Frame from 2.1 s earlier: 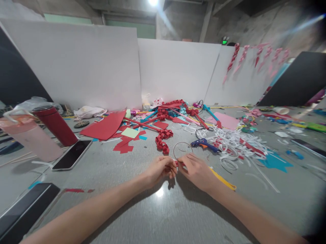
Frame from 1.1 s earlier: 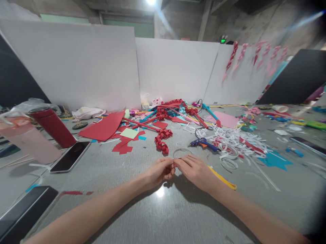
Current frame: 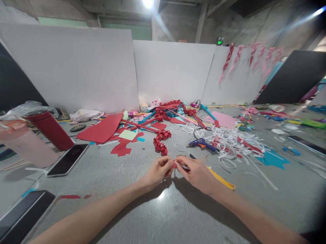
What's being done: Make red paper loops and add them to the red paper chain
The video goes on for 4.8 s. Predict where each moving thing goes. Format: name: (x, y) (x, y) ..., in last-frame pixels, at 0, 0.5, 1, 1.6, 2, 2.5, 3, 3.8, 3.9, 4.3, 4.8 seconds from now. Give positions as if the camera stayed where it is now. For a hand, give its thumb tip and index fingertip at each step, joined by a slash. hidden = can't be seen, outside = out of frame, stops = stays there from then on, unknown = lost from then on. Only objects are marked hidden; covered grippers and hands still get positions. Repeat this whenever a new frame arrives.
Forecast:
curled white tape strip: (179, 157) (180, 156) (184, 164) (184, 155) stops
left hand: (175, 159)/(171, 170) (175, 161)/(169, 171) (176, 179)/(170, 184) (189, 200)/(201, 204) (193, 201)/(195, 206) (193, 191)/(188, 187) (191, 189)/(187, 190) (183, 184)/(184, 173) (184, 186)/(185, 176) (189, 187)/(185, 179) (188, 190)/(185, 176)
right hand: (176, 165)/(175, 165) (176, 164)/(174, 166) (186, 153)/(184, 154) (184, 154)/(183, 153) (183, 155)/(181, 155) stops

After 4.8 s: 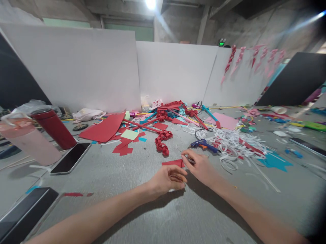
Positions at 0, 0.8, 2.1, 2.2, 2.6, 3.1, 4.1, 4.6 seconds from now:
curled white tape strip: (185, 156) (184, 155) (208, 137) (218, 134) (230, 133) (198, 151) (188, 171) (188, 174)
left hand: (189, 190)/(187, 177) (178, 163)/(174, 161) (175, 159)/(172, 161) (175, 158)/(171, 161) (174, 162)/(174, 161) (174, 169)/(172, 169) (173, 161)/(175, 168) (168, 155)/(171, 161)
right hand: (184, 157)/(182, 158) (180, 164)/(182, 153) (202, 139)/(206, 134) (211, 135)/(217, 131) (223, 131)/(224, 129) (198, 144)/(195, 144) (183, 160)/(180, 162) (182, 158)/(180, 160)

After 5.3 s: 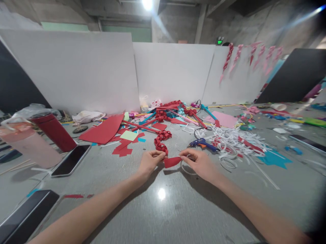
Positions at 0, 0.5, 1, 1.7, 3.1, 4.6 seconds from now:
small red paper strip: (172, 161) (172, 161) (173, 159) (173, 157) (170, 154) (174, 166)
curled white tape strip: (187, 171) (187, 171) (187, 168) (186, 165) (183, 161) (180, 168)
left hand: (167, 153)/(167, 155) (164, 150)/(164, 156) (164, 153)/(165, 156) (170, 155)/(168, 159) (165, 152)/(165, 151) (174, 164)/(177, 165)
right hand: (182, 157)/(180, 158) (182, 156)/(180, 157) (183, 155)/(180, 156) (182, 153)/(180, 154) (180, 155)/(176, 153) (178, 161)/(177, 149)

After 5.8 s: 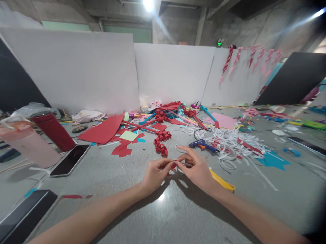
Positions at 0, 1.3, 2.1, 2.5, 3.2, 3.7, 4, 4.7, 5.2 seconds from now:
small red paper strip: (173, 165) (172, 157) (171, 159) (171, 158) (172, 164) (172, 161) (172, 159) (172, 165) (171, 166)
curled white tape strip: (178, 168) (174, 157) (173, 156) (174, 156) (179, 165) (180, 161) stops
left hand: (174, 163)/(176, 164) (165, 153)/(164, 158) (164, 152)/(162, 156) (164, 153)/(161, 157) (171, 161)/(172, 163) (168, 158)/(169, 161) (165, 157)/(169, 159) (174, 170)/(177, 166) (168, 165)/(173, 162)
right hand: (178, 162)/(177, 148) (181, 158)/(180, 155) (181, 156)/(179, 155) (181, 157)/(180, 160) (178, 162)/(178, 165) (181, 160)/(179, 162) (182, 159)/(179, 160) (177, 168)/(176, 168) (177, 165)/(171, 159)

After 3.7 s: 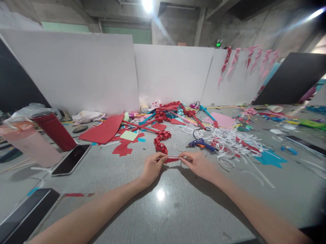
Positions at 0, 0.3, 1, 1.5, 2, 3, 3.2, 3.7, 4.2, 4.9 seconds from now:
small red paper strip: (172, 160) (171, 158) (172, 164) (171, 165) hidden hidden hidden hidden (175, 170) (170, 165)
curled white tape strip: (179, 160) (180, 160) (181, 157) (179, 158) (179, 159) (184, 158) (179, 150) (182, 161) (177, 162) (177, 157)
left hand: (168, 157)/(169, 160) (165, 156)/(169, 158) (174, 169)/(177, 164) (168, 163)/(173, 161) (173, 165)/(174, 167) (174, 165)/(174, 171) (177, 173)/(175, 179) (176, 172)/(177, 176) (174, 171)/(178, 171) (171, 164)/(173, 163)
right hand: (181, 159)/(178, 160) (182, 158)/(179, 159) (176, 166)/(176, 167) (176, 164)/(170, 158) (176, 165)/(174, 165) (178, 167)/(180, 168) (184, 156)/(185, 158) (182, 156)/(180, 145) (179, 162)/(171, 151) (176, 164)/(175, 168)

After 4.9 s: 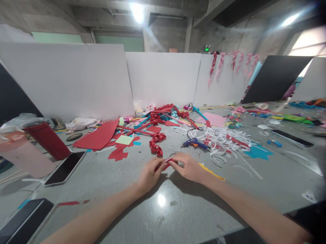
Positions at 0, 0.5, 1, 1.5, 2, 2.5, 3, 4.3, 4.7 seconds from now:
small red paper strip: (165, 165) (166, 163) (167, 164) (170, 158) (171, 159) (171, 160) (166, 163) (167, 165) (167, 165)
left hand: (165, 165)/(168, 163) (164, 160)/(165, 163) (163, 159)/(164, 161) (160, 155)/(160, 158) (163, 156)/(163, 159) (164, 159)/(164, 162) (163, 161)/(165, 163) (165, 166)/(168, 167) (165, 167)/(168, 168)
right hand: (170, 164)/(170, 168) (171, 159)/(172, 165) (171, 159)/(173, 167) (176, 153)/(178, 163) (177, 154)/(180, 163) (176, 155)/(177, 162) (169, 162)/(166, 162) (170, 165)/(168, 167) (170, 167)/(169, 169)

